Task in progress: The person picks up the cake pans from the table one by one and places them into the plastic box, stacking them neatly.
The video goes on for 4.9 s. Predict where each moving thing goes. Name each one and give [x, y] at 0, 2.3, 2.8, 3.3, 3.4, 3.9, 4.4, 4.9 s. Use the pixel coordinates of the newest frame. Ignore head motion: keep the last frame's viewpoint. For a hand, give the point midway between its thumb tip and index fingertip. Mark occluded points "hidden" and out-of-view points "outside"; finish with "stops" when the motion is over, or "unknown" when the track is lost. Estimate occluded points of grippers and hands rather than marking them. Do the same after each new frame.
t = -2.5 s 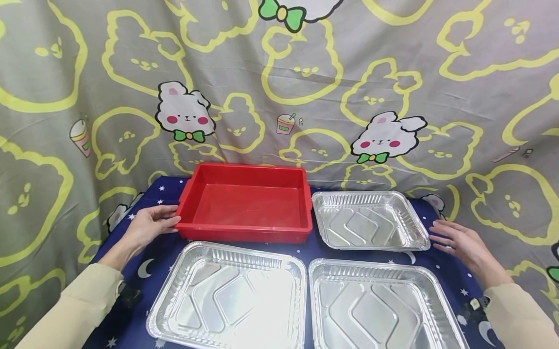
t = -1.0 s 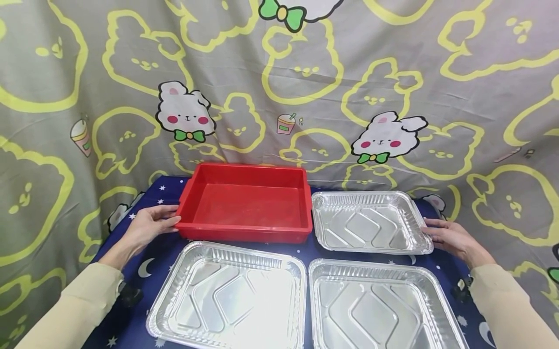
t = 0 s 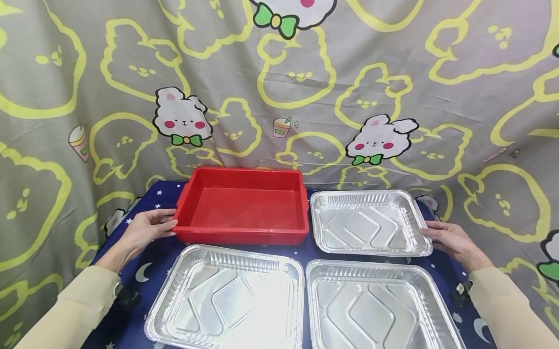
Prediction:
silver foil cake pan: [369, 223] hidden hidden hidden [347, 191] [329, 189] [312, 191] [300, 191]

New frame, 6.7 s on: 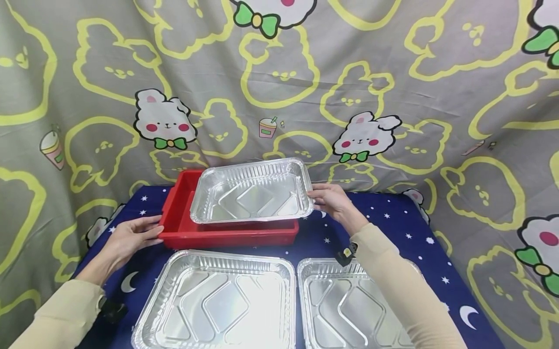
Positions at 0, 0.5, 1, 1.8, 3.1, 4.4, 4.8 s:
silver foil cake pan: [252, 192] [246, 194] [241, 199] [236, 202] [231, 203] [231, 208] [231, 208]
right hand: [308, 191] [299, 190] [292, 193] [286, 198] [284, 202] [330, 207] [359, 214]

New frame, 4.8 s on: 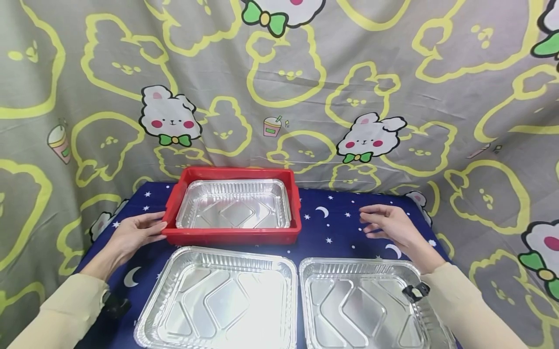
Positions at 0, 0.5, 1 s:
right hand: [363, 215] [397, 231] [429, 249]

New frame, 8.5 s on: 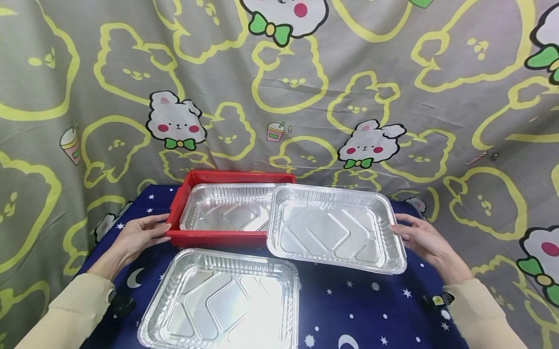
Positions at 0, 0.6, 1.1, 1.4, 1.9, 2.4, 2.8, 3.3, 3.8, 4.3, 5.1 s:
silver foil cake pan: [335, 227] [318, 221] [308, 215] [303, 211] [292, 205] [282, 200] [271, 199] [260, 196] [250, 196] [243, 199] [240, 202]
right hand: [394, 224] [376, 216] [366, 210] [358, 205] [346, 199] [336, 195] [325, 192] [313, 189] [304, 187] [295, 188] [288, 191]

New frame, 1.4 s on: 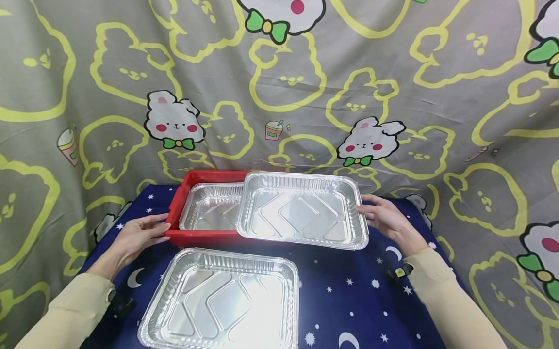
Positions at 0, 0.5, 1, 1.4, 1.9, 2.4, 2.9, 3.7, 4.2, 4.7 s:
silver foil cake pan: [302, 209] [291, 203] [281, 199] [270, 197] [259, 195] [249, 195] [242, 198] [239, 201] stops
right hand: [358, 203] [345, 198] [335, 194] [324, 190] [312, 187] [303, 186] [294, 187] [287, 190] stops

